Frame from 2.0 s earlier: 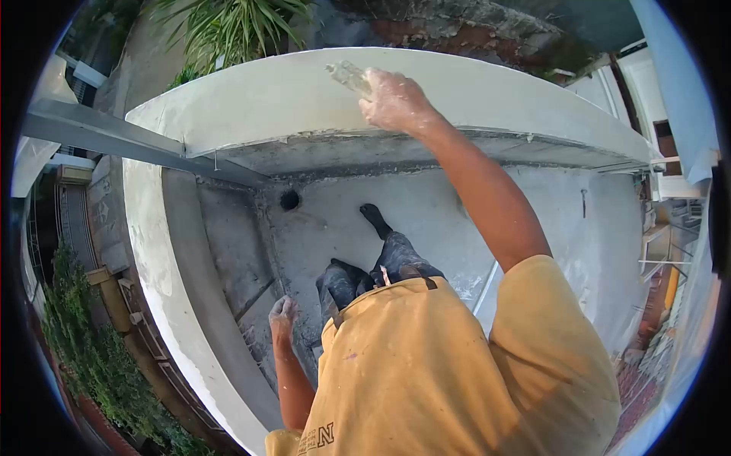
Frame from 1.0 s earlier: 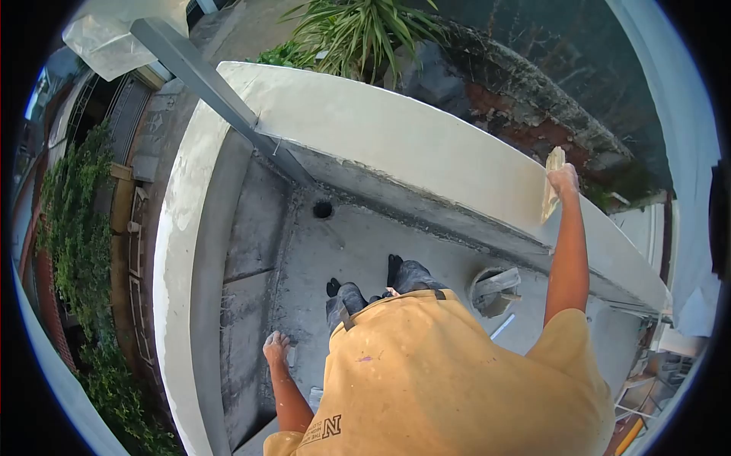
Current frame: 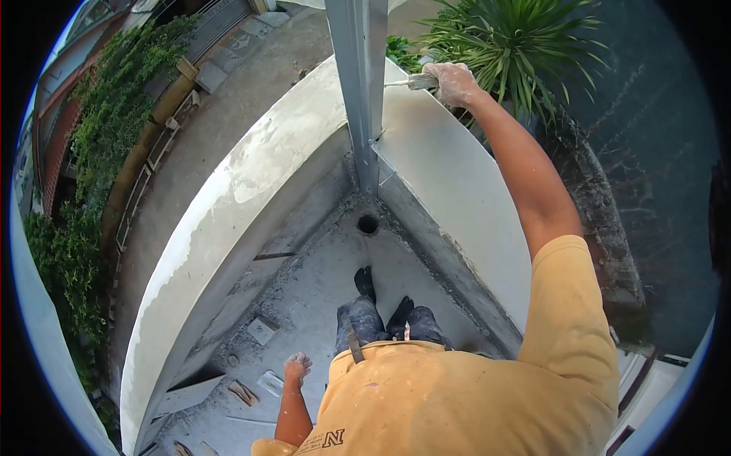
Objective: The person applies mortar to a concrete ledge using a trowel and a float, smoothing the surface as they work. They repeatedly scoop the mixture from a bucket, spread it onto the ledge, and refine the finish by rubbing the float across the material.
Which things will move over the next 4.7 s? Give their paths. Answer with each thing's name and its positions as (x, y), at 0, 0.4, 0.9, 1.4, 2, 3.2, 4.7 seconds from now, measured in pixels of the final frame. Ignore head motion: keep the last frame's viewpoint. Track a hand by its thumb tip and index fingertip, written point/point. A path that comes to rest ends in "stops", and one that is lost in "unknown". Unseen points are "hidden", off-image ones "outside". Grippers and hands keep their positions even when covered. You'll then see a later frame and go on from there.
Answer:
green rectangular plastering float: (411, 82) (410, 92) (561, 297) (568, 401) (468, 404) (451, 396) (447, 394)
pointed trowel with wooden handle: (475, 381) (475, 381) (475, 381) (475, 381) (475, 381) (483, 406) (478, 391)
left hand: (303, 354)/(305, 355) (285, 324)/(287, 324) (366, 341)/(363, 338) (494, 410)/(489, 400) (458, 415)/(459, 406) (449, 385)/(450, 387) (446, 385)/(444, 385)
right hand: (439, 87)/(429, 76) (440, 92)/(421, 82) (573, 311)/(571, 304) (564, 414)/(572, 404) (456, 426)/(452, 417) (484, 422)/(481, 421) (485, 408)/(481, 405)

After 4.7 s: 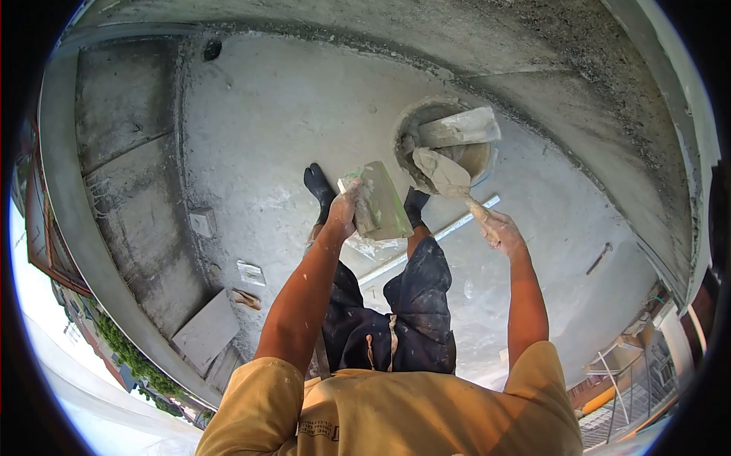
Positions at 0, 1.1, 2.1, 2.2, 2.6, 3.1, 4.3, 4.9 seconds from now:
green rectangular plastering float: (377, 202) (257, 229) hidden hidden hidden hidden hidden hidden
pointed trowel with wooden handle: (449, 178) (429, 206) hidden hidden hidden hidden hidden hidden
left hand: (357, 180)/(368, 184) (218, 238)/(242, 207) unknown
right hand: (483, 217)/(477, 211) (400, 256)/(403, 225) unknown

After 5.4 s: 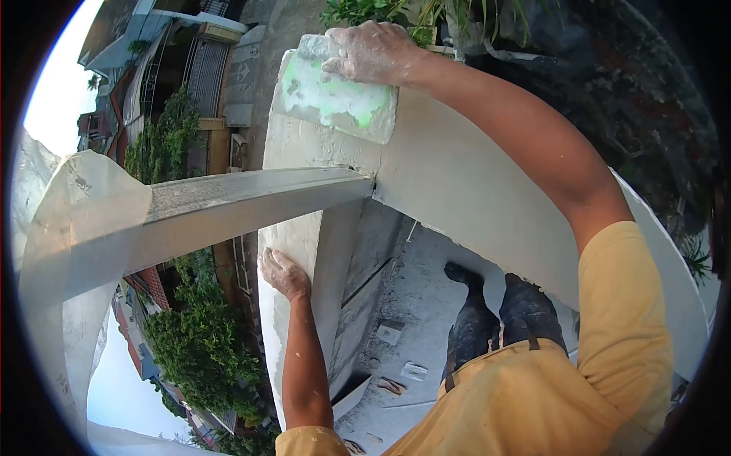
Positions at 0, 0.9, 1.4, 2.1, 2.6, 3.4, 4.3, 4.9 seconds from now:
green rectangular plastering float: (336, 93) (350, 123) (328, 100) (360, 61) (281, 98) (610, 264) (461, 364) (399, 127)
left hand: (277, 252)/(268, 251) (276, 251)/(268, 249) (275, 252)/(267, 250) (275, 253)/(268, 251) (275, 253)/(266, 250) (276, 251)/(265, 250) (444, 402)/(469, 377) (293, 287)/(274, 285)
right hand: (334, 67)/(337, 40) (340, 105)/(335, 70) (318, 80)/(317, 53) (361, 40)/(364, 16) (283, 75)/(278, 57) (627, 268)/(659, 249) (466, 399)/(490, 349) (441, 125)/(393, 127)

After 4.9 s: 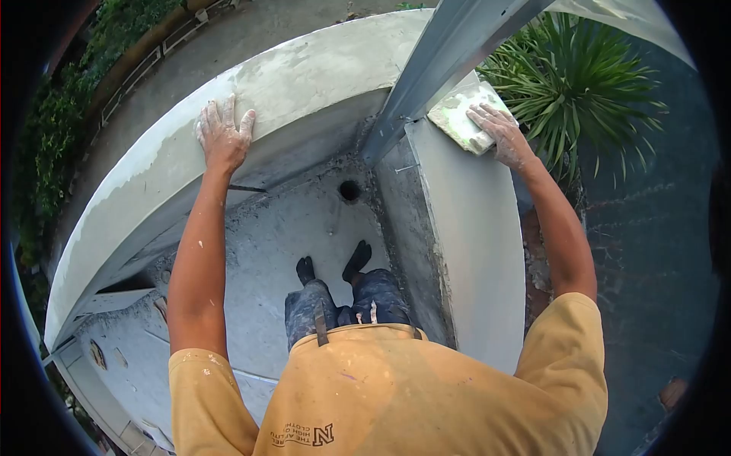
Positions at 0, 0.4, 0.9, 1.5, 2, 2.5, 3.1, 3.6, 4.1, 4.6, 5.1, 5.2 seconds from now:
green rectangular plastering float: (471, 116) (485, 81) (471, 221) (483, 278) (489, 142) (478, 138) (522, 363) (491, 359) (492, 344) (482, 374) (472, 400) (479, 401)
right hand: (487, 141)/(472, 113) (500, 98)/(489, 76) (500, 234)/(482, 210) (497, 302)/(487, 280) (488, 173)/(495, 165) (504, 167)/(494, 147) (506, 375)/(518, 369) (477, 361)/(487, 354) (486, 354)/(482, 347) (481, 450)/(492, 440) (463, 403)/(466, 398) (469, 407)/(471, 402)

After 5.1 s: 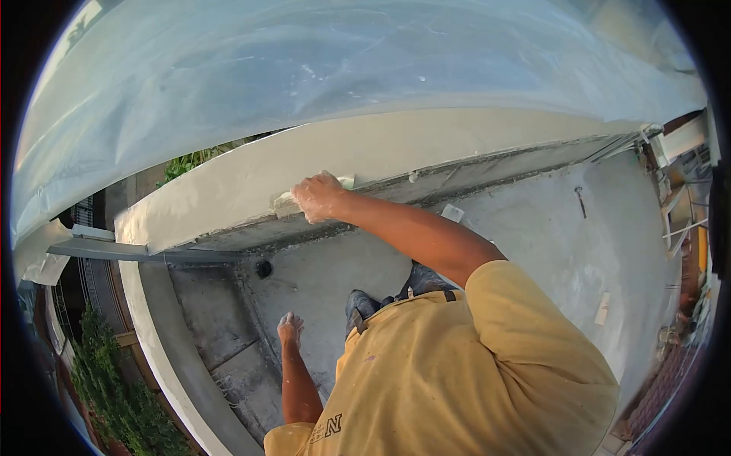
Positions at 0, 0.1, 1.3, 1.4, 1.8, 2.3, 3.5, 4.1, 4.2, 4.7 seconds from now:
green rectangular plastering float: (311, 195) (300, 190) (548, 158) (543, 161) (509, 172) (600, 155) (587, 167) (633, 138) (626, 127) (626, 132)
left hand: (291, 313)/(293, 312) (283, 306)/(284, 304) (373, 325)/(371, 325) (377, 322)/(374, 323) (409, 304)/(405, 305) (440, 271)/(432, 274) (493, 274)/(483, 271) (556, 223)/(545, 228) (558, 223)/(549, 227) (564, 249)/(556, 253)
right hand: (310, 207)/(308, 203) (312, 200)/(308, 197) (540, 162)/(547, 161) (534, 165)/(541, 162) (516, 185)/(510, 175) (606, 162)/(602, 157) (595, 175)/(589, 169) (630, 142)/(632, 139) (622, 134)/(626, 131) (626, 134)/(626, 132)

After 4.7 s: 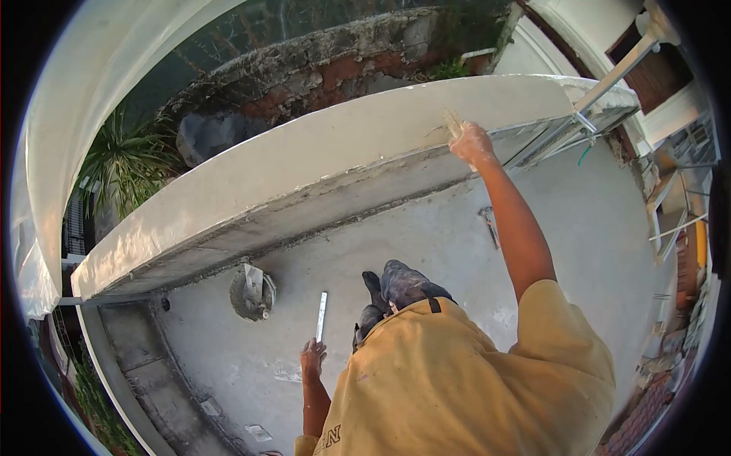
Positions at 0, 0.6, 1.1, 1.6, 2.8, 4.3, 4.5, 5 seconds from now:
green rectangular plastering float: (458, 135) (424, 97) (446, 119) (489, 130) (368, 137) (373, 138) (394, 167) (343, 144)
left hand: (313, 339)/(315, 339) (363, 337)/(362, 336) (419, 304)/(419, 306) (417, 306)/(416, 307) (373, 326)/(374, 325) (358, 316)/(360, 315) (349, 314)/(352, 314) (359, 326)/(362, 325)
right hand: (454, 141)/(462, 134) (433, 101)/(424, 92) (471, 119)/(461, 111) (512, 134)/(499, 124) (389, 134)/(379, 125) (405, 154)/(389, 141) (421, 173)/(404, 158) (334, 148)/(342, 132)

